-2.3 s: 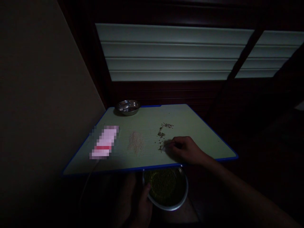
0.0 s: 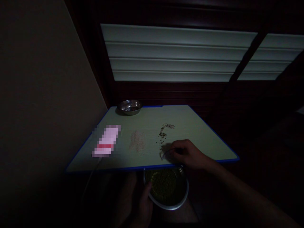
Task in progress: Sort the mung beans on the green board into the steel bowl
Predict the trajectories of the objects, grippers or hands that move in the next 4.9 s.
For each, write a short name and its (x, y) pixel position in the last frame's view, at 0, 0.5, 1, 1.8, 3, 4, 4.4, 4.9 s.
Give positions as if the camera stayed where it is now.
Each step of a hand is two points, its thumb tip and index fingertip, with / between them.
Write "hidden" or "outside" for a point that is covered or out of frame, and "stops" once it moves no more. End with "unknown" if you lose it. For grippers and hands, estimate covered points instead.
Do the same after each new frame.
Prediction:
clear plastic spoon: (163, 153) (161, 153) (159, 153) (162, 147) (163, 147) (165, 156) (166, 158) (164, 150)
right hand: (172, 154)/(172, 158) (168, 154)/(168, 157) (166, 154)/(166, 157) (169, 147)/(168, 150) (170, 148)/(168, 150) (171, 155)/(172, 159) (171, 157)/(173, 160) (171, 149)/(171, 152)

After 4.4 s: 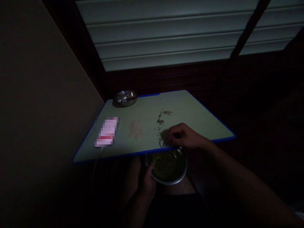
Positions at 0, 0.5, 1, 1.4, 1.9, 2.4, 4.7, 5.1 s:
clear plastic spoon: (163, 142) (162, 135) (161, 136) (162, 139) (161, 140) (161, 133) (154, 137) (157, 144)
right hand: (169, 141)/(170, 143) (168, 134)/(168, 137) (169, 135)/(170, 138) (169, 138)/(171, 140) (167, 141)/(169, 142) (165, 133)/(167, 137) (163, 138)/(159, 136) (166, 142)/(163, 142)

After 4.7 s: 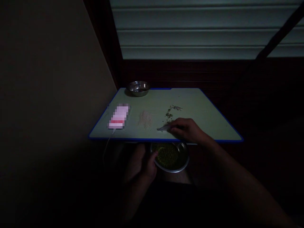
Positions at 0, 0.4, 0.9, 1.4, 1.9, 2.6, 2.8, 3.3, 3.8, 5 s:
clear plastic spoon: (162, 129) (164, 135) (176, 116) (172, 122) (172, 118) (172, 123) stops
right hand: (170, 130)/(166, 128) (173, 134)/(170, 134) (181, 120)/(179, 120) (179, 124)/(178, 125) (179, 120)/(176, 121) (180, 125)/(179, 126) stops

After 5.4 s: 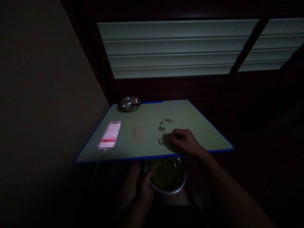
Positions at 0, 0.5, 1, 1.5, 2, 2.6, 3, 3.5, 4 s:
clear plastic spoon: (162, 140) (162, 139) (162, 140) (161, 140) (160, 145) (160, 149) (162, 139) (160, 139) (160, 141)
right hand: (171, 139)/(171, 142) (171, 137)/(171, 141) (170, 138)/(171, 141) (171, 139)/(171, 142) (167, 146)/(170, 147) (168, 149)/(171, 150) (169, 139)/(170, 141) (168, 139)/(167, 142) (168, 141)/(169, 144)

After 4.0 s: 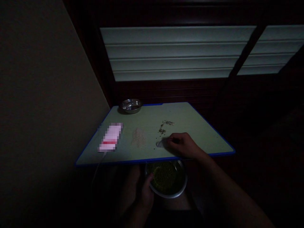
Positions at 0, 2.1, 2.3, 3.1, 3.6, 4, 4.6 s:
clear plastic spoon: (160, 143) (163, 136) (161, 138) (150, 136) (168, 125) (167, 131) (170, 133)
left hand: (151, 172)/(151, 166) (149, 173)/(148, 168) (149, 173)/(148, 167) (149, 174)/(141, 161) (147, 172)/(142, 162) unknown
right hand: (168, 144)/(169, 146) (169, 142)/(169, 137) (166, 145)/(166, 139) (152, 141)/(152, 135) (175, 131)/(172, 127) (175, 133)/(172, 133) (175, 135)/(173, 136)

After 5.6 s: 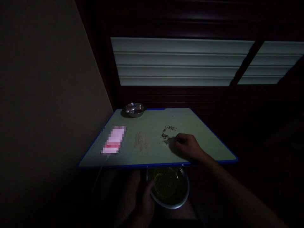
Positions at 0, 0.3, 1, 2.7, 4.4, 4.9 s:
steel bowl of mung beans: (168, 186) (168, 186) (167, 186) (167, 185) hidden (161, 181)
clear plastic spoon: (170, 139) (168, 138) (162, 141) (161, 148) (153, 153) (154, 158)
left hand: (152, 178)/(151, 168) (154, 179)/(147, 166) (152, 178)/(144, 165) (150, 179)/(143, 166) unknown
right hand: (176, 143)/(175, 145) (173, 140)/(172, 142) (168, 141)/(167, 143) (170, 145)/(169, 148) (162, 153)/(161, 155) (164, 159)/(163, 160)

